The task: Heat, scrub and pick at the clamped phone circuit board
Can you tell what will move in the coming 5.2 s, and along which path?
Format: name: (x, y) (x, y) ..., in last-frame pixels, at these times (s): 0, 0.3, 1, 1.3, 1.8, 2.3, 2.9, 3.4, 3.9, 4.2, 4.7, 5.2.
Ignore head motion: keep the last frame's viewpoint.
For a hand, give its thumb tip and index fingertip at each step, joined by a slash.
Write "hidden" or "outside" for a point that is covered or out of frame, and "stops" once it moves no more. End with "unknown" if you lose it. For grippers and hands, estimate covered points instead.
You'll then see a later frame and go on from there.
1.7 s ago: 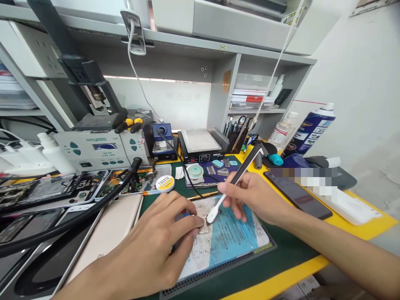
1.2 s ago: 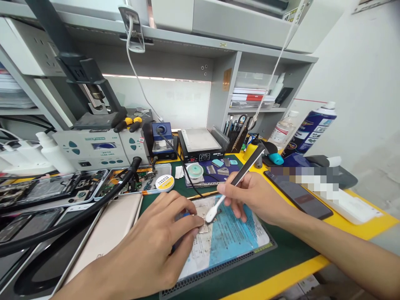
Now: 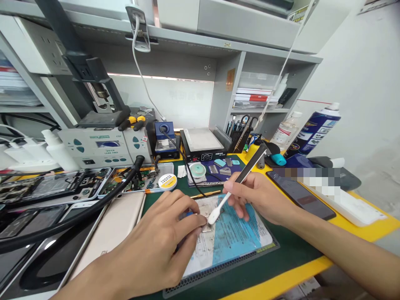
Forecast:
left hand: (196, 227)/(208, 229) (195, 228)/(207, 230) (196, 228)/(210, 227) (196, 228)/(212, 227) (197, 227)/(207, 227) (198, 228)/(205, 231) (198, 227)/(207, 230) (198, 227)/(206, 229) (196, 228)/(205, 218) stops
right hand: (221, 187)/(230, 203) (222, 187)/(229, 202) (222, 188)/(232, 201) (224, 195)/(232, 195) (224, 194)/(235, 193) (225, 192)/(235, 194) (228, 185)/(229, 194) (228, 186)/(228, 196) (228, 186)/(231, 197) (229, 183)/(231, 193) (230, 179)/(230, 189) (229, 185)/(237, 190)

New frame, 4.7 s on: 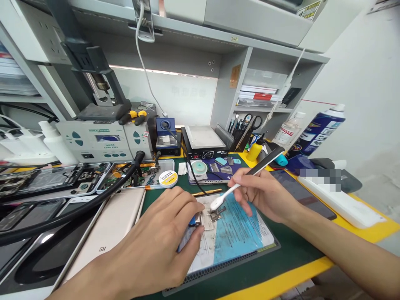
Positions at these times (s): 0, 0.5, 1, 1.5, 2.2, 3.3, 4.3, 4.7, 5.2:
right hand: (234, 178)/(233, 188) (233, 184)/(241, 189) (233, 193)/(239, 196) (237, 194)/(241, 194) (236, 197)/(240, 197) (239, 196)/(243, 196) (237, 196)/(240, 196) (238, 191)/(244, 192) (239, 189)/(243, 189)

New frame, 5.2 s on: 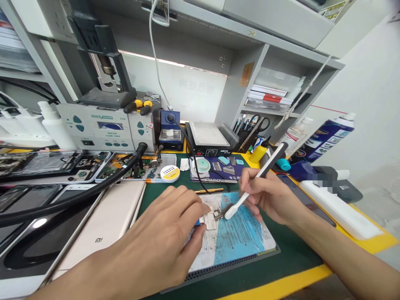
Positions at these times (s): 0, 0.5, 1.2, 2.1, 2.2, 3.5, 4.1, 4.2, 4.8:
right hand: (244, 190)/(249, 191) (241, 194)/(246, 196) (240, 185)/(245, 189) (235, 185)/(243, 191) (238, 182)/(246, 190) (235, 186)/(239, 192) (235, 183)/(239, 188) stops

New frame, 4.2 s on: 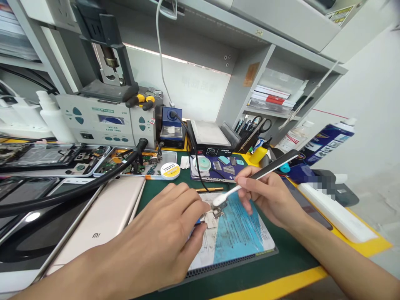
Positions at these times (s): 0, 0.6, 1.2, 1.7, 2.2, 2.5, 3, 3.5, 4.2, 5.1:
right hand: (237, 180)/(239, 185) (237, 179)/(240, 185) (238, 181)/(242, 187) (240, 183)/(245, 189) (239, 184)/(246, 191) (239, 184)/(246, 191) (238, 183)/(245, 190) (237, 183)/(244, 189) (239, 181)/(244, 188) (241, 181)/(246, 186)

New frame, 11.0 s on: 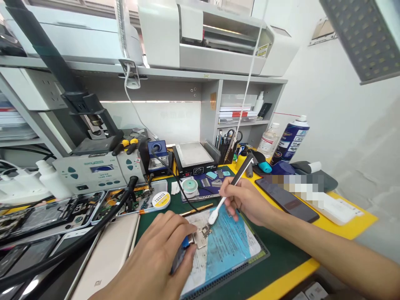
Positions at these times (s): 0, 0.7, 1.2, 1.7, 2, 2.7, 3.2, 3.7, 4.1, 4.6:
black and white toothbrush: (231, 186) (231, 187) (230, 189) (231, 185) (240, 166) (237, 159) (238, 137) (230, 121) (206, 167) hidden
blue lighter with metal tip: (180, 253) (181, 252) (180, 252) (180, 254) (181, 254) (181, 252) (182, 251) (186, 247) stops
right hand: (220, 193)/(225, 194) (219, 193)/(225, 195) (219, 196)/(224, 198) (219, 194)/(223, 196) (225, 164)/(232, 173) (230, 156)/(229, 161) (235, 132)/(229, 139) (218, 118)/(215, 121) (201, 147)/(202, 144) (204, 182)/(204, 175)

